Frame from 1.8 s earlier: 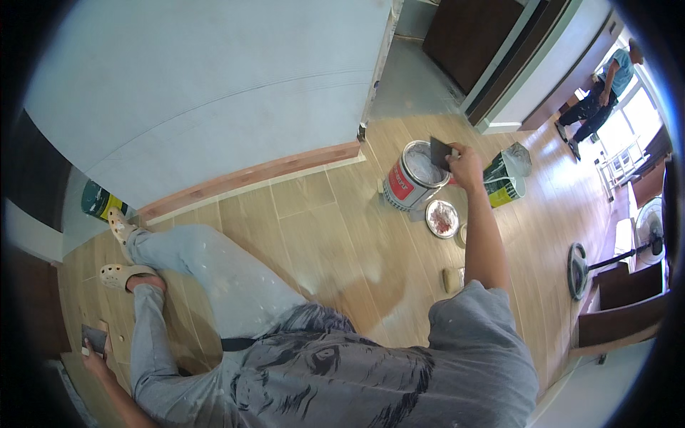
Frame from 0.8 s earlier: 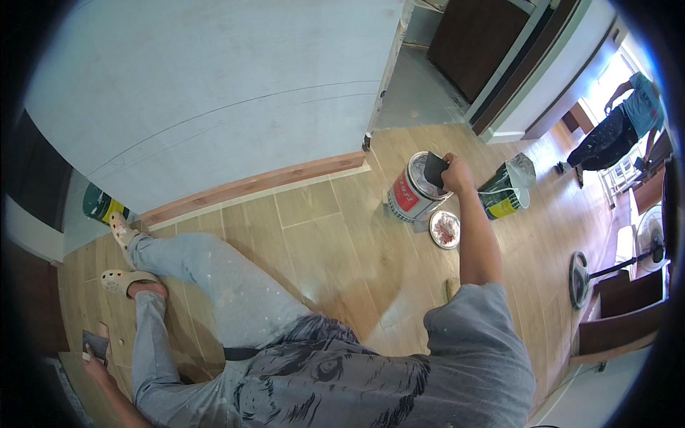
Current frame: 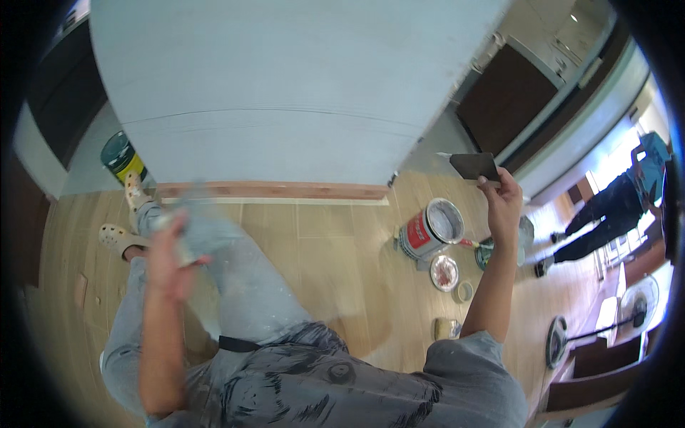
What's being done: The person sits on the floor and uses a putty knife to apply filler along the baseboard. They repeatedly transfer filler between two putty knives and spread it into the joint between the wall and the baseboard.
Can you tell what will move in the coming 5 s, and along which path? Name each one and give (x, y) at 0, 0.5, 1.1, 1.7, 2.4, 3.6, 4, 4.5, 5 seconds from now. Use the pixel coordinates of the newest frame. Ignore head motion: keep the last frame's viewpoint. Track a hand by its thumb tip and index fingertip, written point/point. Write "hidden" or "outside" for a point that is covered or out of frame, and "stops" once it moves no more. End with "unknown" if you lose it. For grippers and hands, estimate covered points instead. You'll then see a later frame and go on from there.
steel putty knife with a dab of filler: (190, 227) (284, 228) (276, 243) (253, 212) (264, 240) stops
darker steel putty knife: (474, 167) (331, 197) (346, 221) (379, 225) (454, 286) (447, 292) stops
left hand: (173, 218)/(183, 213) (256, 209)/(277, 206) (253, 224)/(271, 222) (240, 202)/(247, 200) (254, 227)/(261, 230) stops
right hand: (481, 182)/(482, 173) (347, 211)/(345, 200) (361, 223)/(349, 226) (389, 240)/(389, 224) (456, 286)/(456, 289) (450, 294)/(451, 292) (449, 296)/(449, 294) (442, 299)/(444, 296) (448, 296)/(448, 295)

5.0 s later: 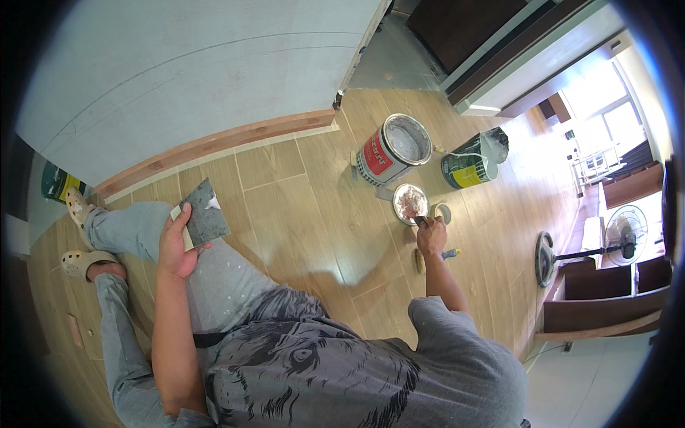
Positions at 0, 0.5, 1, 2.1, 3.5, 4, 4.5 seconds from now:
steel putty knife with a dab of filler: (202, 215) (201, 216) (203, 217) (236, 212) (223, 200) (192, 206) (196, 242)
darker steel putty knife: (420, 221) (417, 223) (412, 210) (342, 211) (278, 169) (225, 178) (283, 165)
left hand: (186, 203)/(194, 201) (185, 204)/(194, 203) (187, 204)/(196, 202) (224, 204)/(233, 202) (203, 206)/(211, 194) (170, 220)/(178, 196) (169, 242)/(188, 215)
right hand: (425, 223)/(424, 221) (421, 224)/(422, 224) (420, 208)/(422, 205) (351, 206)/(350, 203) (294, 172)/(289, 160) (261, 202)/(233, 195) (294, 146)/(284, 139)

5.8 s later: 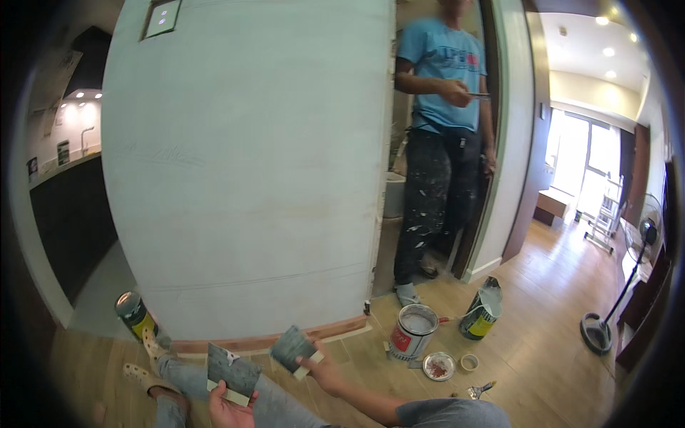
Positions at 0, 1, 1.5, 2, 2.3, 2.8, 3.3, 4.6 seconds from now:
steel putty knife with a dab of filler: (231, 374) (229, 361) (328, 318) (446, 271) (452, 278) (371, 318) (271, 350) (228, 301)
darker steel putty knife: (295, 351) (249, 351) (358, 315) (476, 280) (482, 287) (408, 320) (306, 352) (254, 314)
green paint bucket with white lid: hidden hidden hidden outside (378, 388) (539, 357) stops
right hand: (297, 360)/(296, 343) (251, 366)/(251, 356) (348, 328)/(351, 320) (462, 293)/(467, 283) (471, 301)/(475, 289) (397, 330)/(399, 326) (327, 394)/(333, 379) (458, 412)/(467, 400)

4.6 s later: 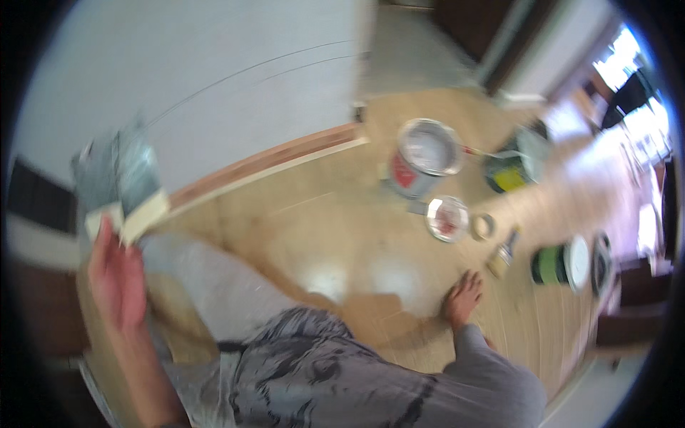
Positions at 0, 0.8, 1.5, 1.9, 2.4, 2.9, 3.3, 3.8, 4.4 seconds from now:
steel putty knife with a dab of filler: (98, 187) (168, 104) (85, 139) (111, 162) (138, 210) (146, 209) (130, 248) (114, 286) (132, 255)
darker steel putty knife: (141, 182) (208, 124) (129, 147) (151, 178) (165, 215) (256, 193) (191, 217) (123, 221) (142, 239)
left hand: (99, 230)/(108, 212) (158, 127)/(164, 128) (82, 167)/(91, 162) (106, 189)/(115, 183) (140, 231)/(146, 228) (136, 232)/(142, 212) (122, 254)/(131, 229) (103, 284)/(114, 260) (121, 253)/(134, 231)
right hand: (456, 287)/(469, 274) (382, 297)/(388, 268) (383, 284)/(387, 258) (375, 260)/(380, 244) (180, 221)/(182, 205) (262, 194)/(262, 181) (189, 223)/(202, 181) (128, 196)/(108, 195) (156, 270)/(138, 252)

